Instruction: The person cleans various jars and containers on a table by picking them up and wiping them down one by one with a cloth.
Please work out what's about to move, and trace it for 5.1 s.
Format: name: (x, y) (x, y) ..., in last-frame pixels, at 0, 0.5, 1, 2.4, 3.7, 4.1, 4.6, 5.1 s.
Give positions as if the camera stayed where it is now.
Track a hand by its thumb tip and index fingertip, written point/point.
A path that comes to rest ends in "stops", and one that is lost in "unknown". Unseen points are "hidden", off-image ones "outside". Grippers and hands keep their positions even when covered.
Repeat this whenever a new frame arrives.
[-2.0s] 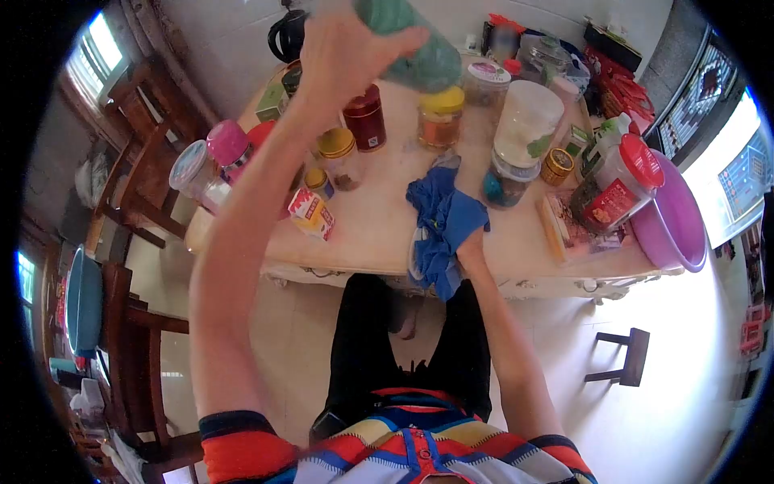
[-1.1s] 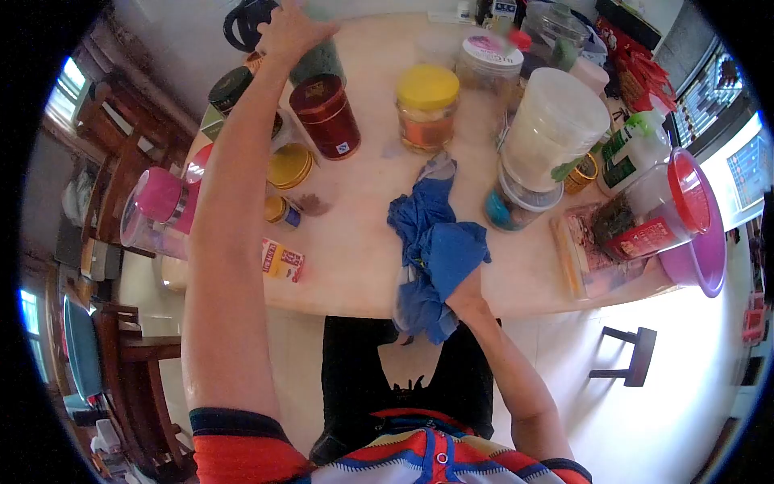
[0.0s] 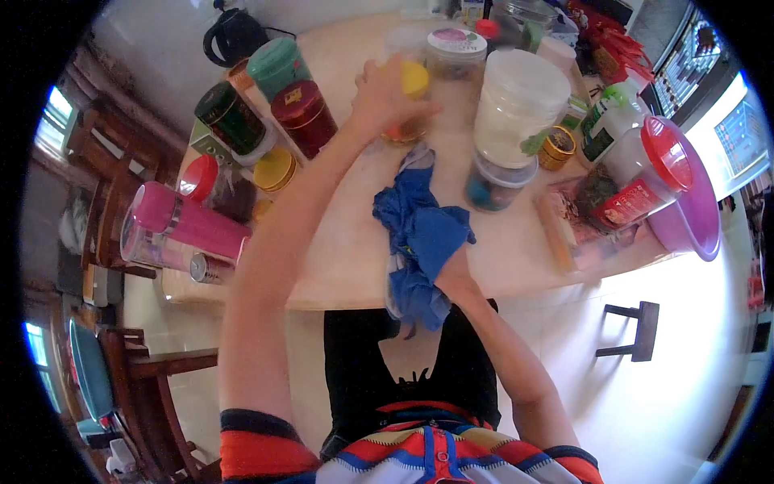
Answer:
yellow-lidded jar with orange label: (409, 103) (379, 149) (354, 220) (363, 235) (370, 230) stops
blue cloth: (421, 238) (423, 246) (424, 242) (379, 250) (386, 255) (408, 255) (403, 250) (416, 211)
left hand: (433, 106)/(396, 61) (398, 170)/(347, 106) (367, 272)/(308, 206) (384, 276)/(321, 224) (352, 252)/(342, 220) (370, 256)/(350, 229) (374, 253)/(349, 230) (369, 247)/(349, 230)
right hand: (417, 237)/(419, 232) (413, 237)/(416, 229) (421, 230)/(424, 215) (337, 221)/(332, 197) (362, 206)/(350, 194) (396, 235)/(394, 213) (394, 228)/(392, 201) (452, 106)/(418, 128)

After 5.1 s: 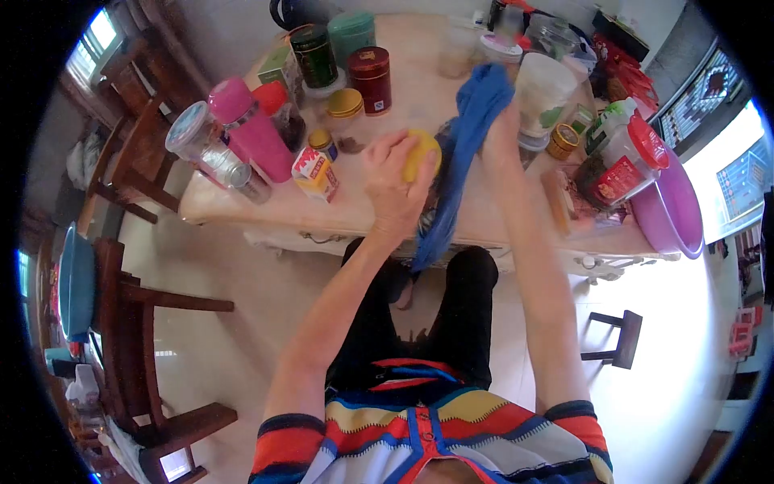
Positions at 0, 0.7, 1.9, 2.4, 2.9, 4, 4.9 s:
blue cloth: (466, 139) (496, 106) (452, 172) (447, 167) (446, 181) (440, 178) (432, 175)
left hand: (428, 156)/(415, 141) (444, 175)/(419, 144) (411, 154)/(414, 141) (410, 153)/(413, 141) (414, 153)/(414, 142) (399, 142)/(403, 132) (386, 137)/(393, 128)
right hand: (502, 74)/(477, 84) outside (427, 160)/(429, 144) (422, 139)/(411, 127) (417, 177)/(427, 154) (416, 169)/(424, 149) (398, 167)/(409, 148)

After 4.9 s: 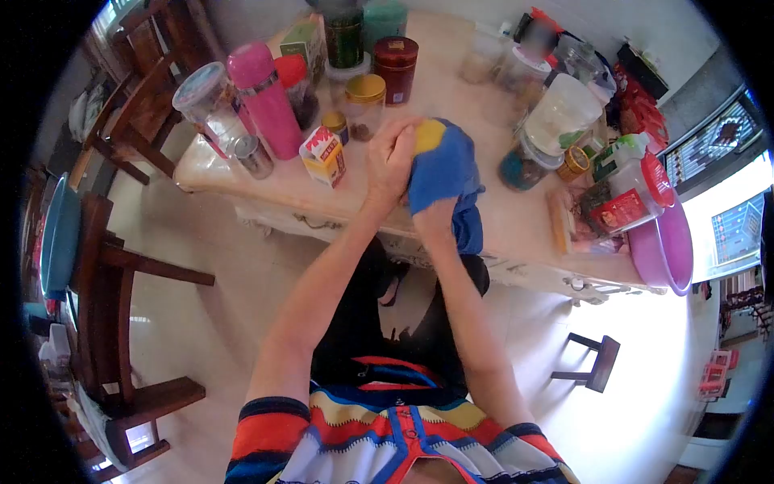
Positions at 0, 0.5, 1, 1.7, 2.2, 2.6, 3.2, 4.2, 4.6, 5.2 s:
yellow-lidded jar with orange label: (424, 155) (417, 157) (411, 155) (407, 156) (415, 157) (412, 161) (419, 155) (419, 155) (411, 149) (417, 153)
blue cloth: (447, 175) (454, 161) (433, 156) (423, 142) (463, 161) (453, 163) (455, 171) (456, 175) (443, 153) (449, 185)
left hand: (409, 129)/(416, 121) (408, 128)/(404, 106) (434, 197)/(382, 108) (430, 188)/(373, 115) (434, 188)/(379, 122) (423, 191)/(386, 135) (404, 129)/(411, 119) (399, 131)/(403, 117) stops
right hand: (414, 162)/(427, 145) (438, 138)/(436, 122) (416, 162)/(413, 133) (386, 145)/(396, 145) (429, 147)/(434, 120) (427, 147)/(429, 124) (427, 148)/(434, 130) (428, 156)/(430, 138) (418, 140)/(422, 121) (406, 174)/(412, 164)

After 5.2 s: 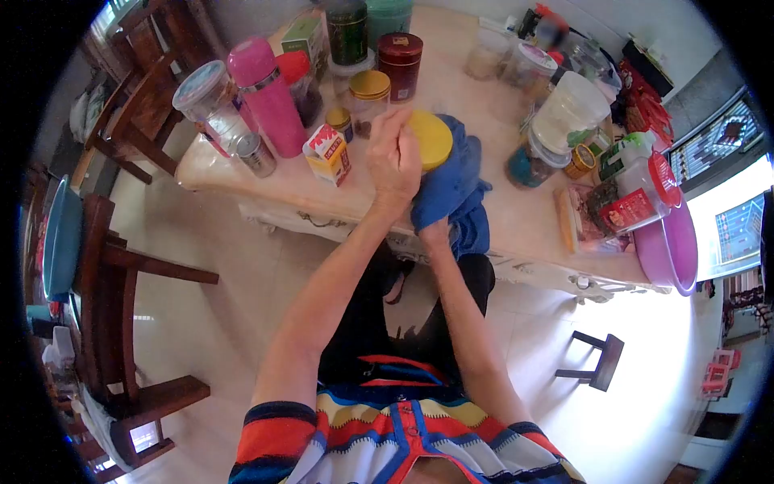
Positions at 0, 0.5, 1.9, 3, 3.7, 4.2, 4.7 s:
yellow-lidded jar with orange label: (423, 151) (418, 148) (409, 156) (413, 152) (409, 152) (404, 162) (408, 153)
blue cloth: (456, 184) (453, 156) (445, 153) (457, 176) (450, 155) (446, 151) (442, 179)
left hand: (404, 128)/(407, 112) (408, 129)/(406, 110) (393, 120)/(401, 110) (390, 120)/(398, 112) (389, 122)/(393, 112) (395, 121)/(387, 109) (393, 128)/(400, 120)
right hand: (412, 173)/(417, 162) (424, 133)/(432, 115) (412, 130)/(411, 115) (436, 159)/(431, 147) (424, 120)/(416, 114) (422, 121)/(404, 115) (399, 179)/(406, 160)

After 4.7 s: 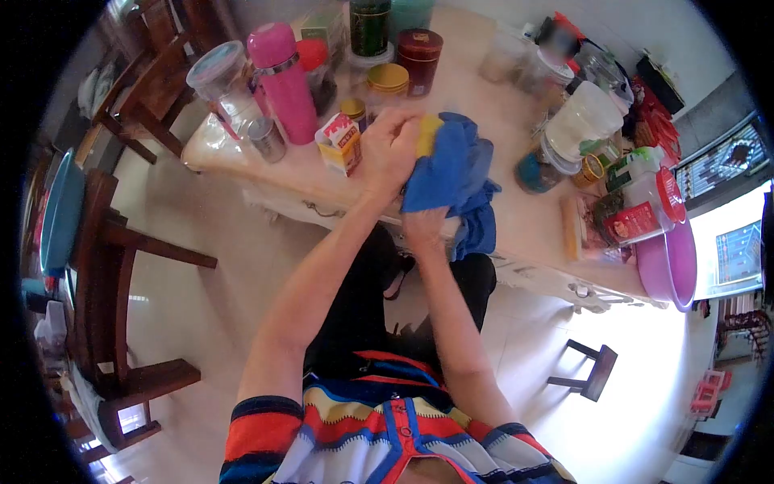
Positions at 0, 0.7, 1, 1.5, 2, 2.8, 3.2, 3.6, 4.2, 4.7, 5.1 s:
blue cloth: (455, 177) (462, 183) (457, 154) (449, 139) (463, 172) (465, 177) (456, 160) (469, 169) (453, 162) (462, 171) (464, 159)
left hand: (410, 122)/(417, 115) (411, 120)/(416, 111) (413, 119)/(416, 107) (417, 121)/(406, 105) (407, 110)/(416, 103) (403, 108)/(412, 103) (401, 110)/(407, 104) (402, 109)/(411, 104) (400, 110)/(408, 104) (400, 109)/(409, 102) (406, 126)/(389, 110)
right hand: (412, 173)/(420, 154) (416, 182)/(424, 167) (426, 124)/(429, 109) (428, 111)/(422, 101) (434, 147)/(434, 134) (449, 146)/(440, 131) (430, 136)/(435, 120) (458, 134)/(451, 124) (429, 132)/(438, 116) (430, 140)/(431, 124) (437, 124)/(439, 110)

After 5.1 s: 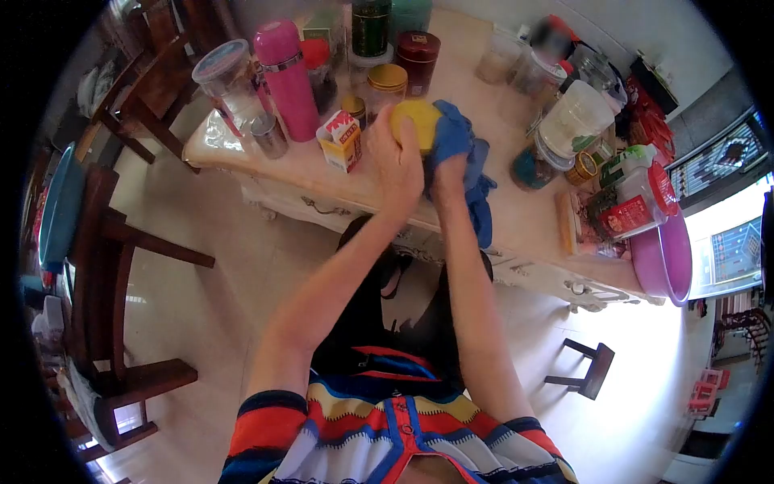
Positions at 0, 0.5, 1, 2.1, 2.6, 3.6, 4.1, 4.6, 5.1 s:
yellow-lidded jar with orange label: (416, 138) (416, 149) (417, 142) (405, 146) (413, 141) (371, 175) (408, 184) (413, 181) (412, 176)
blue cloth: (461, 155) (459, 151) (455, 170) (457, 146) (449, 176) (447, 173) (462, 171) (453, 161) (466, 176)
left hand: (405, 121)/(389, 107) (413, 109)/(413, 100) (399, 114)/(404, 106) (393, 115)/(384, 101) (399, 111)/(400, 102) (383, 177)/(345, 142) (407, 159)/(389, 149) (402, 167)/(388, 154) (399, 154)/(387, 148)
right hand: (435, 121)/(437, 108) (444, 117)/(430, 107) (418, 148)/(429, 133) (427, 109)/(416, 107) (408, 163)/(416, 148) (408, 178)/(410, 160) (448, 172)/(447, 150) (443, 155)/(438, 153) (448, 183)/(450, 171)

